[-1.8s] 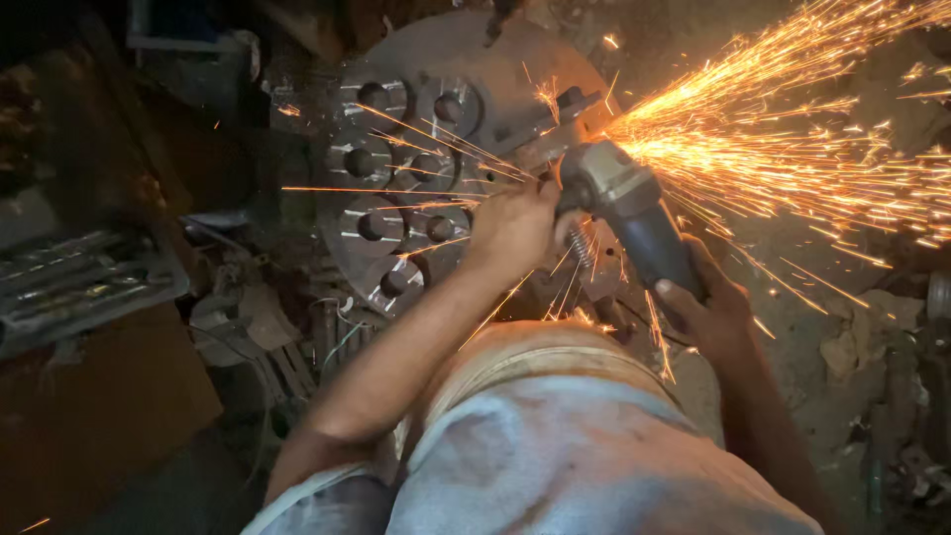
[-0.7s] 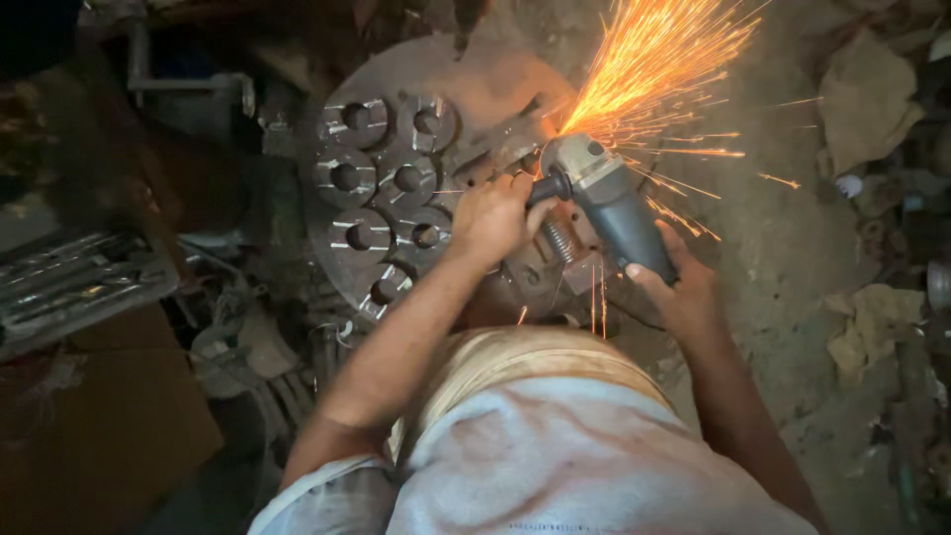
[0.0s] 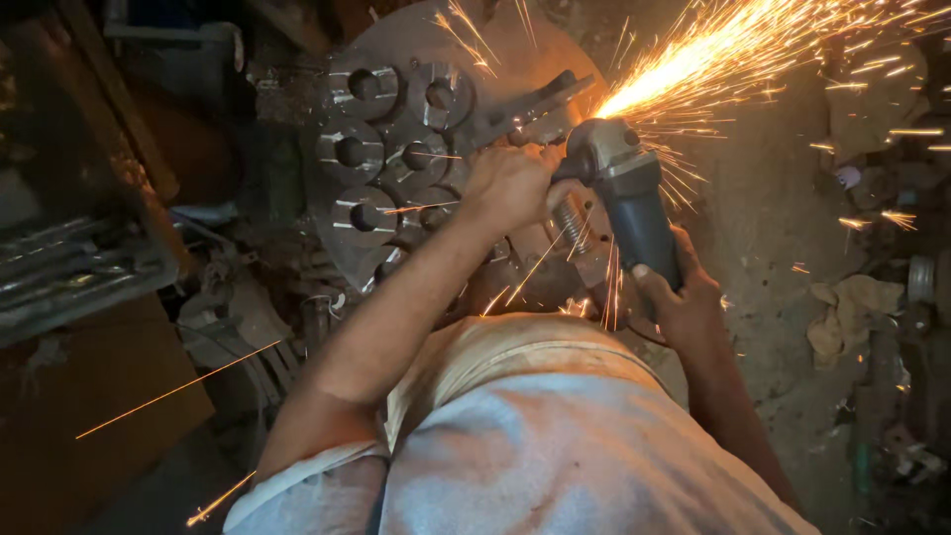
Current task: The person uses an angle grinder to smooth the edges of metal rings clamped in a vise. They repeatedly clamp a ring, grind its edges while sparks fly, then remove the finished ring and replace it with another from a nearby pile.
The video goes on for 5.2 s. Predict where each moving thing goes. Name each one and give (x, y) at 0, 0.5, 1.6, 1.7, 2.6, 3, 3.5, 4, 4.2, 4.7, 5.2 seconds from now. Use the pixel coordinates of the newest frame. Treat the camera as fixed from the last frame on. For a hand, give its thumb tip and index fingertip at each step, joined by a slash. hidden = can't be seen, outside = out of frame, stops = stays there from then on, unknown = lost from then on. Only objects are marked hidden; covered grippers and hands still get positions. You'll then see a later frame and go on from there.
dark blue angle grinder: (633, 204) (633, 203) (626, 209) (632, 203) (616, 209) (657, 208) (657, 197) (649, 194) stops
left hand: (575, 190)/(553, 158) (569, 188)/(556, 157) (568, 185)/(548, 155) (566, 182)/(548, 155) (552, 192)/(543, 156) (592, 192)/(562, 155) (593, 199)/(561, 188) (592, 188)/(562, 166) (582, 192)/(556, 155) (578, 192)/(557, 161) (582, 194)/(553, 180)
right hand: (638, 271)/(665, 224) (632, 275)/(667, 232) (622, 278)/(664, 238) (624, 277)/(657, 242) (618, 279)/(650, 236) (663, 265)/(698, 221) (680, 260)/(711, 212) (678, 259)/(684, 217) (672, 264)/(689, 218) (673, 263)/(694, 220) (662, 264)/(684, 219)

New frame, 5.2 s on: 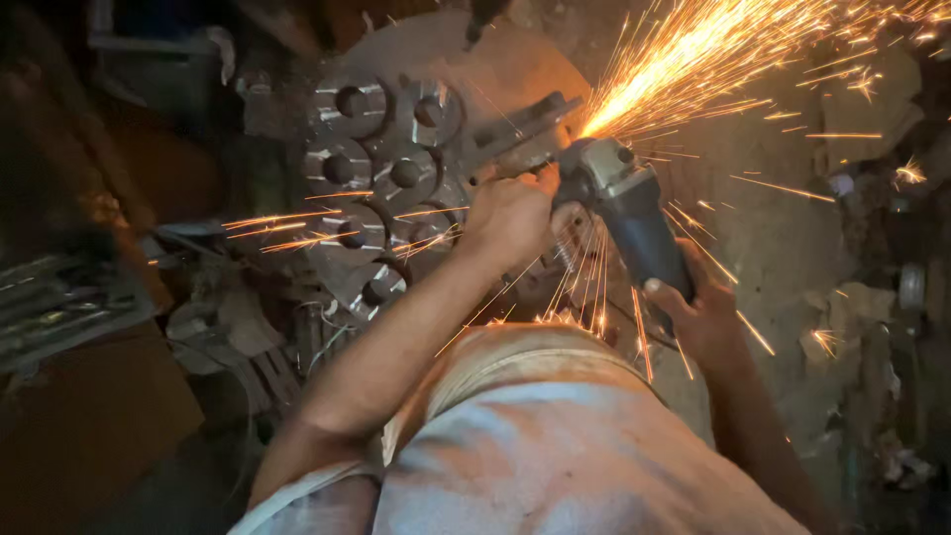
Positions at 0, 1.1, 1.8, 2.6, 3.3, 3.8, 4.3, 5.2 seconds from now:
dark blue angle grinder: (633, 217) (626, 238) (629, 224) (653, 222) (626, 226) (626, 222) (637, 219) (628, 220)
left hand: (570, 215)/(542, 200) (565, 225)/(539, 207) (565, 218)/(537, 206) (590, 222)/(555, 208) (563, 223)/(534, 190) (567, 218)/(539, 195) (568, 219)/(542, 183) (569, 218)/(543, 174)
right hand: (651, 286)/(673, 241) (638, 301)/(656, 258) (653, 297)/(670, 251) (668, 291)/(706, 248) (658, 288)/(677, 242) (651, 289)/(668, 245) (655, 284)/(672, 239) (653, 281)/(675, 234)

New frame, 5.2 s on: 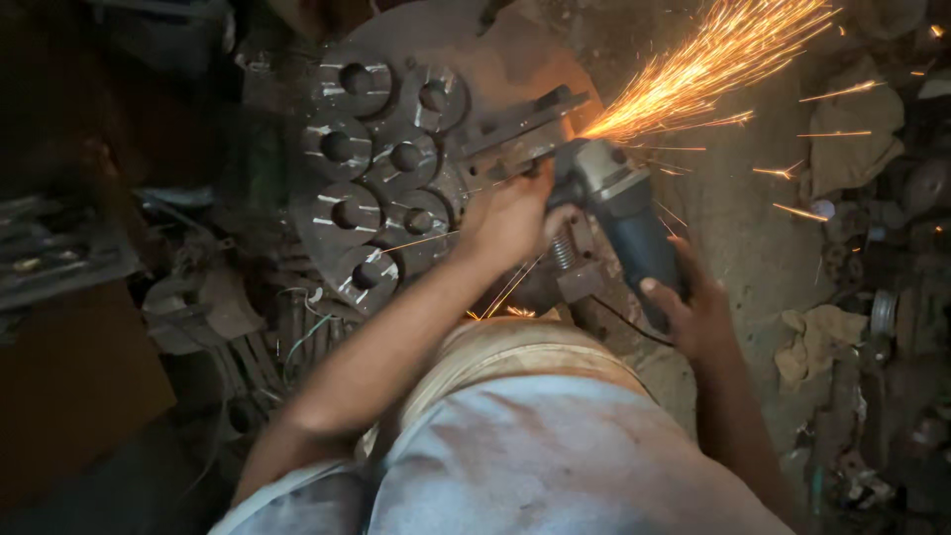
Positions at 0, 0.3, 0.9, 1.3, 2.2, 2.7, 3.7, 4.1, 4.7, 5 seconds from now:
dark blue angle grinder: (627, 218) (636, 216) (625, 225) (618, 224) (643, 210) (626, 225) (648, 221) (611, 219) (617, 217) (627, 217)
left hand: (569, 212)/(546, 166) (578, 205)/(553, 174) (564, 221)/(535, 207) (560, 229)/(535, 202) (576, 208)/(557, 188) (570, 224)/(540, 213) (582, 214)/(548, 209) (544, 225)/(513, 220) (551, 225)/(525, 218) (561, 223)/(532, 208)
right hand: (647, 282)/(671, 237) (652, 283)/(665, 243) (650, 286)/(673, 244) (651, 291)/(670, 248) (664, 272)/(678, 237) (652, 286)/(673, 244) (677, 275)/(700, 232) (648, 281)/(659, 238) (654, 279)/(666, 235) (659, 277)/(676, 236)

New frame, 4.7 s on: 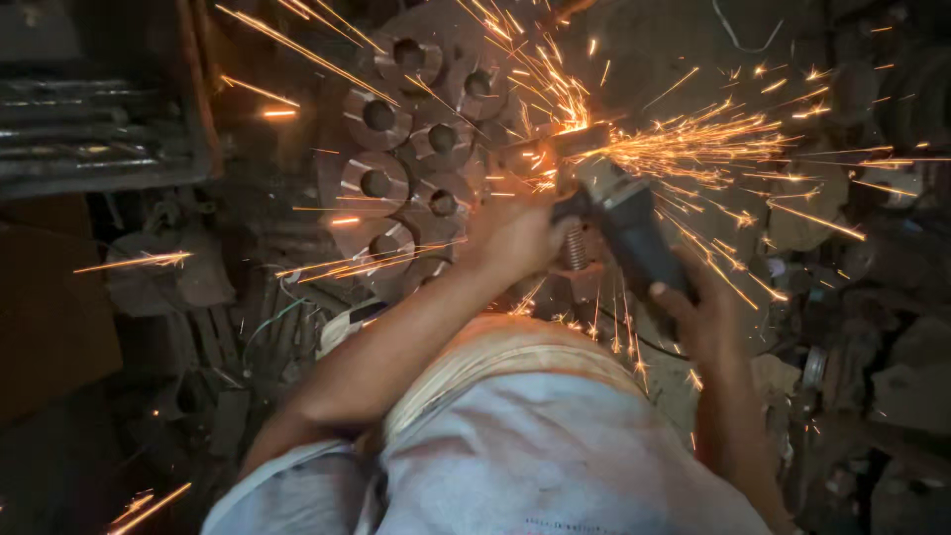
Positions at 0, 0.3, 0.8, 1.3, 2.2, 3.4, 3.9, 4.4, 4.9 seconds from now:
dark blue angle grinder: (629, 227) (637, 228) (627, 234) (629, 233) (617, 238) (661, 239) (658, 232) (638, 240) (625, 241)
left hand: (570, 224)/(546, 215) (581, 224)/(554, 206) (569, 229)/(539, 227) (566, 234)/(538, 227) (561, 230)/(531, 224) (594, 230)/(569, 217) (598, 222)/(576, 203) (580, 228)/(562, 207) (571, 228)/(554, 201)
right hand: (652, 290)/(666, 252) (656, 289)/(673, 255) (653, 290)/(665, 252) (652, 294)/(665, 256) (653, 296)/(668, 264) (683, 304)/(713, 272) (676, 297)/(694, 266) (650, 304)/(667, 272) (630, 308)/(650, 280)

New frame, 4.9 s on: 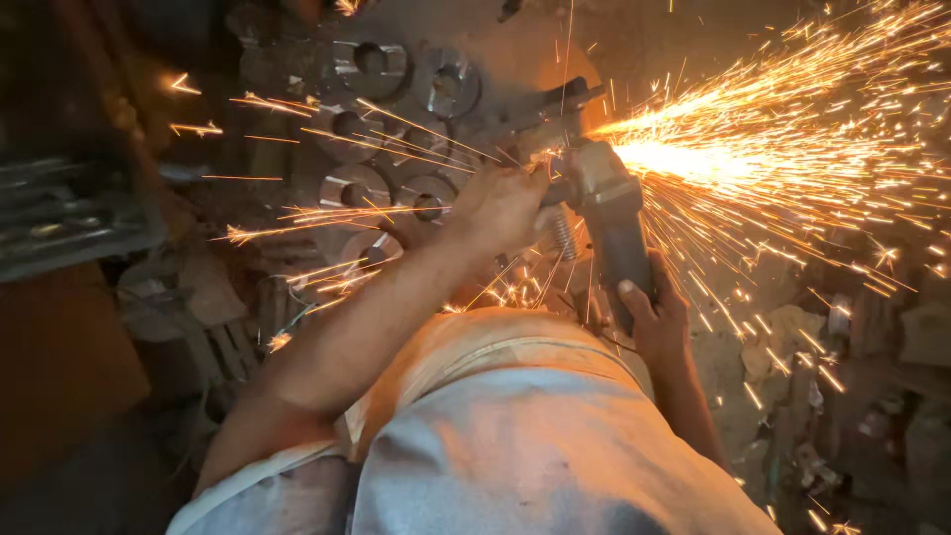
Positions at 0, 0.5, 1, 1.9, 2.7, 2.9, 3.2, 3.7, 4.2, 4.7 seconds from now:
dark blue angle grinder: (614, 220) (643, 218) (633, 219) (645, 212) (649, 213) (651, 211) (642, 212) (630, 217) (630, 213) (686, 196)
left hand: (555, 215)/(536, 188) (581, 217)/(558, 188) (577, 205)/(551, 175) (576, 193)/(565, 171) (568, 197)/(566, 166) (574, 189)/(568, 167) (580, 193)/(562, 153) (569, 197)/(559, 160) (565, 196)/(549, 167) (607, 221)/(587, 196)
right hand: (626, 286)/(645, 254) (658, 286)/(680, 253) (645, 284)/(658, 252) (654, 278)/(668, 246) (664, 278)/(682, 244) (665, 274)/(685, 240) (656, 280)/(675, 246) (643, 283)/(666, 255) (648, 277)/(663, 247) (709, 258)/(741, 212)

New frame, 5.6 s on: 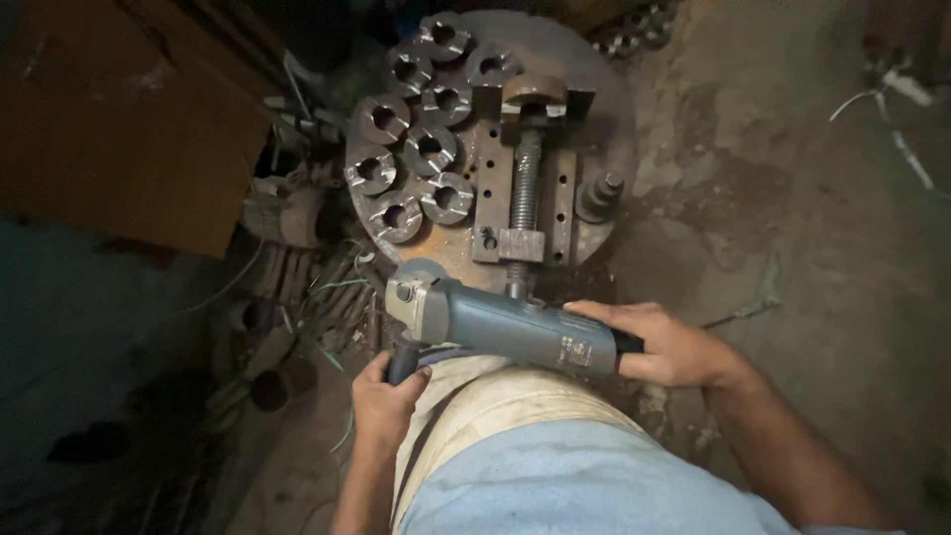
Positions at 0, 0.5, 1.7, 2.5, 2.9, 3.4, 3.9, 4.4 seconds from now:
dark blue angle grinder: (493, 322) (595, 298) (628, 112) (652, 120) (664, 117) (642, 122) (640, 125) (649, 123)
left hand: (428, 371)/(415, 365) (497, 348)/(482, 321) (572, 150)/(558, 141) (586, 146)/(579, 142) (588, 148)/(576, 144) (568, 147)/(563, 142) (561, 142)/(555, 131) (570, 134)/(568, 128)
right hand: (620, 363)/(573, 305) (659, 387)/(674, 298) (711, 169)/(702, 133) (742, 191)/(753, 159) (752, 190)/(773, 147) (713, 200)/(732, 162) (715, 209)/(736, 170) (723, 213)/(746, 190)

